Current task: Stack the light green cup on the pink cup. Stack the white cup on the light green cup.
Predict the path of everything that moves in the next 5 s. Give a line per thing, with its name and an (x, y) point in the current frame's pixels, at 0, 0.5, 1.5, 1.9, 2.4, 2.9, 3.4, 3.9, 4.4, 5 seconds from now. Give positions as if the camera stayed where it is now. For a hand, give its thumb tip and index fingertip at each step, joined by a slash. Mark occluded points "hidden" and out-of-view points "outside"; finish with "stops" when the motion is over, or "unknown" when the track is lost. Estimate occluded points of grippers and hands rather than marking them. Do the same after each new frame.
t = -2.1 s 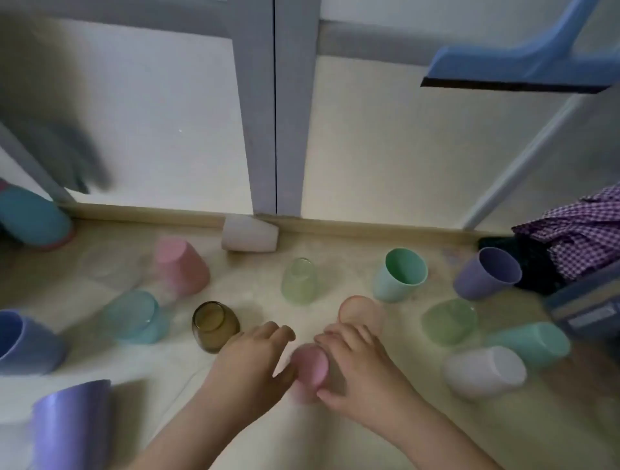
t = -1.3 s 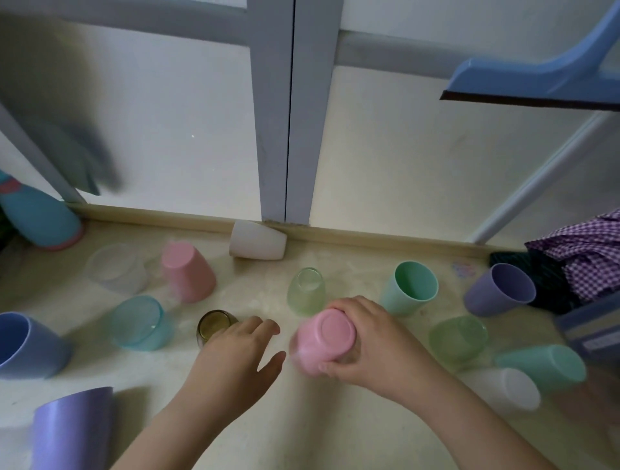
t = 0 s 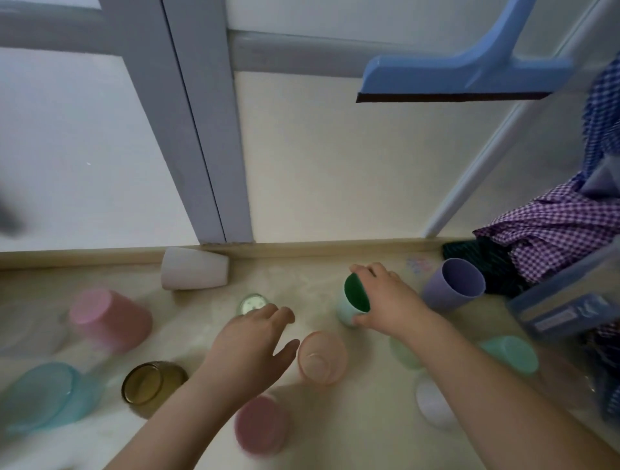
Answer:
light green cup: (355, 298) (306, 304) (269, 409) (254, 424) stops
light green cup: (511, 355) (511, 355) (511, 355) (511, 355) (511, 355) (506, 361) (487, 348) (284, 345) (268, 387) (258, 424)
white cup: (434, 400) (434, 400) (434, 400) (474, 425) (458, 400) (612, 458) (592, 447) (400, 435) (375, 426) (260, 420)
left hand: (302, 333)/(297, 310) (264, 321)/(254, 303) (280, 449)/(259, 367) (411, 461)/(397, 408) (446, 451)/(426, 416) (548, 385)/(532, 330) (544, 394)/(523, 327) (350, 418)/(292, 325) (301, 439)/(249, 362) outside/(114, 466)
right hand: (350, 318)/(351, 264) (297, 358)/(319, 259) outside/(322, 426) (461, 461)/(461, 404) (459, 421)/(457, 367) outside/(615, 400) outside/(595, 389) outside/(407, 377) outside/(389, 403) outside/(234, 370)

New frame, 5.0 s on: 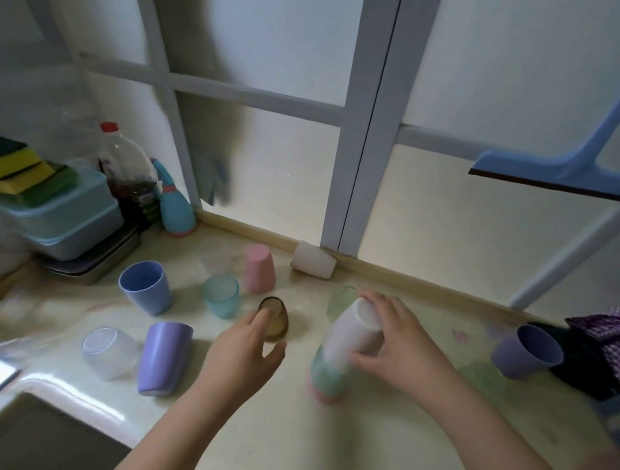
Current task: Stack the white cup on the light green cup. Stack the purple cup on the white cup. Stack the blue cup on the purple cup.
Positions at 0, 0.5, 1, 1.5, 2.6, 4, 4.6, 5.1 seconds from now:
white cup: (353, 334) (344, 345) stops
purple cup: (165, 359) (165, 359) (181, 348) (163, 321) (379, 291) (354, 336) stops
blue cup: (146, 287) (146, 287) (146, 287) (146, 287) (146, 287) (154, 281) (182, 257) (331, 233)
left hand: (287, 341)/(275, 317) (194, 342)/(191, 321) (177, 367)/(153, 354) (162, 338)/(136, 315) (334, 356)/(310, 311) (150, 291)/(136, 252) (144, 271)/(150, 252) (236, 308)/(242, 266)
right hand: (348, 356)/(355, 288) (237, 353)/(243, 319) (199, 374)/(203, 341) (191, 360)/(193, 326) (366, 332)/(393, 294) (153, 308)/(171, 279) (168, 257)/(188, 261) (288, 257)/(340, 212)

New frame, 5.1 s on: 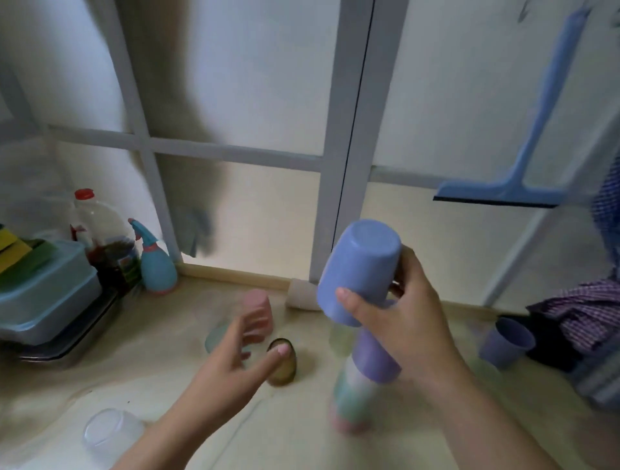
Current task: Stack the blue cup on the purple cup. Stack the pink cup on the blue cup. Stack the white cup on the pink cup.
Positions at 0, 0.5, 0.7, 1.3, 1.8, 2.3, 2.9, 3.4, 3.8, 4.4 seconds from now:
blue cup: (359, 270) (393, 311) (390, 333) stops
pink cup: (257, 310) (257, 310) (257, 310) (257, 310) (254, 288) (256, 259) (414, 262) (405, 305) stops
left hand: (288, 353)/(275, 313) (305, 369)/(292, 337) (288, 345)/(279, 320) (257, 304)/(250, 276) (254, 289)/(252, 267) (263, 252)/(261, 216) (437, 257)/(419, 211) (362, 291)/(350, 274) (273, 286)/(271, 268) (299, 302)/(309, 278)
right hand: (332, 297)/(368, 252) (384, 316)/(416, 273) (376, 265)/(399, 223) (269, 317)/(286, 298) (265, 303)/(277, 282) (270, 293)/(275, 262) (472, 367)/(467, 334) (369, 370)/(365, 348) (280, 321)/(286, 308) (296, 322)/(306, 314)

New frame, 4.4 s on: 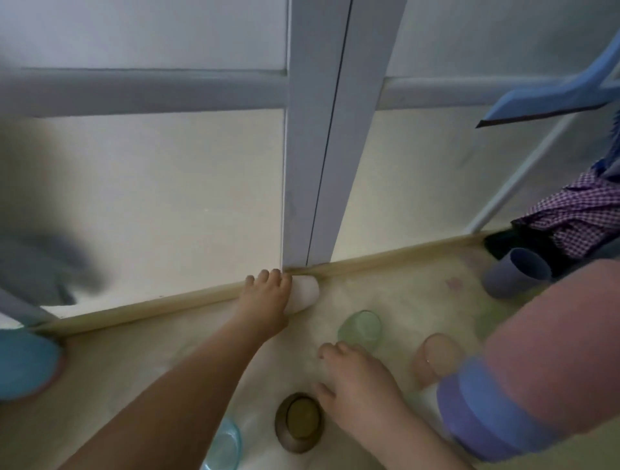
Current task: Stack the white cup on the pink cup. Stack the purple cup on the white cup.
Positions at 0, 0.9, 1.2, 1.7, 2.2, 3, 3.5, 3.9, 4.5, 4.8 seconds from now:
white cup: (298, 293) (305, 423) hidden (604, 291) (587, 336) stops
purple cup: (515, 272) (515, 272) (515, 272) (515, 272) (515, 272) (515, 272) (510, 272) (560, 262) outside hidden
left hand: (285, 314)/(285, 274) outside/(293, 417) outside outside outside (616, 362)/(587, 332) (579, 351)/(548, 341) (590, 311)/(556, 305) outside unknown
right hand: (313, 375)/(318, 350) outside/(311, 411) unknown

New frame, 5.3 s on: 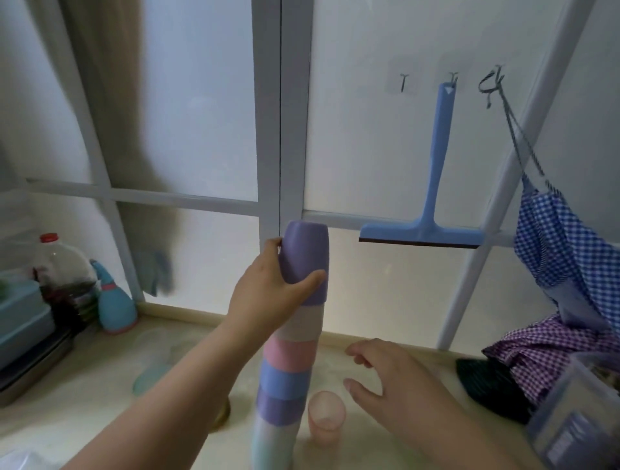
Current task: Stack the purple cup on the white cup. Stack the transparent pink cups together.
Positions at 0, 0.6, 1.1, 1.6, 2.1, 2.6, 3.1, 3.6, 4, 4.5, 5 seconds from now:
transparent pink cup: outside outside outside outside (458, 428) (441, 421) (451, 407) (420, 419) (418, 419) stops
transparent pink cup: (326, 417) (326, 417) (326, 417) (326, 417) (326, 417) (326, 417) (326, 417) (326, 417) (327, 407) (401, 400) (448, 404)
left hand: (325, 269)/(291, 238) (381, 379)/(374, 357) outside/(423, 465) outside/(432, 442) (453, 431)/(439, 417) (410, 422)/(420, 418) (390, 419)/(392, 412) (359, 436)/(354, 426) (322, 431)/(332, 414) (388, 408)/(390, 406) (394, 432)/(395, 422)
right hand: (339, 376)/(337, 344) (367, 390)/(372, 378) outside outside (442, 450)/(464, 395) (458, 449)/(447, 403) (439, 421)/(453, 394) (411, 432)/(424, 396) (388, 417)/(388, 382) (398, 398)/(406, 373) (435, 417)/(453, 387)

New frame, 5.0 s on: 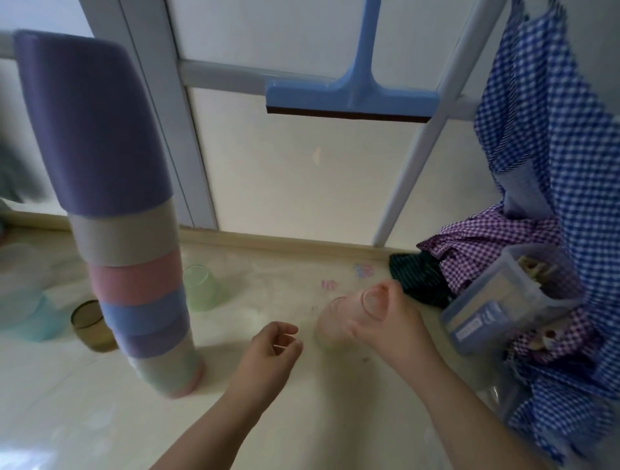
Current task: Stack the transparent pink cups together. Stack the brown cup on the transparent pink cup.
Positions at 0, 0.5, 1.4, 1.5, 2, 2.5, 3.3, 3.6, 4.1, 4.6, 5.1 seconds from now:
transparent pink cup: (363, 309) (340, 307) (335, 311) stops
transparent brown cup: (94, 326) (94, 326) (94, 326) (94, 326) (94, 326) (85, 327) (31, 385) (55, 414) outside (359, 300) (348, 301)
transparent blue cup: (29, 315) (29, 315) (29, 315) (29, 315) (29, 315) (29, 315) (28, 332) (28, 371) (209, 449) (255, 362) (289, 301)
left hand: (300, 341)/(302, 331) (278, 365)/(281, 357) (119, 399)/(119, 393) (67, 407)/(70, 401) outside outside outside outside outside (238, 408)/(231, 411) (280, 319)/(275, 326)
right hand: (348, 323)/(372, 290) (332, 322)/(346, 283) (109, 424)/(114, 381) (49, 432)/(70, 382) outside (46, 346)/(70, 293) outside/(1, 336) outside/(20, 370) outside/(308, 443) (345, 319)/(372, 268) (339, 304)/(368, 258)

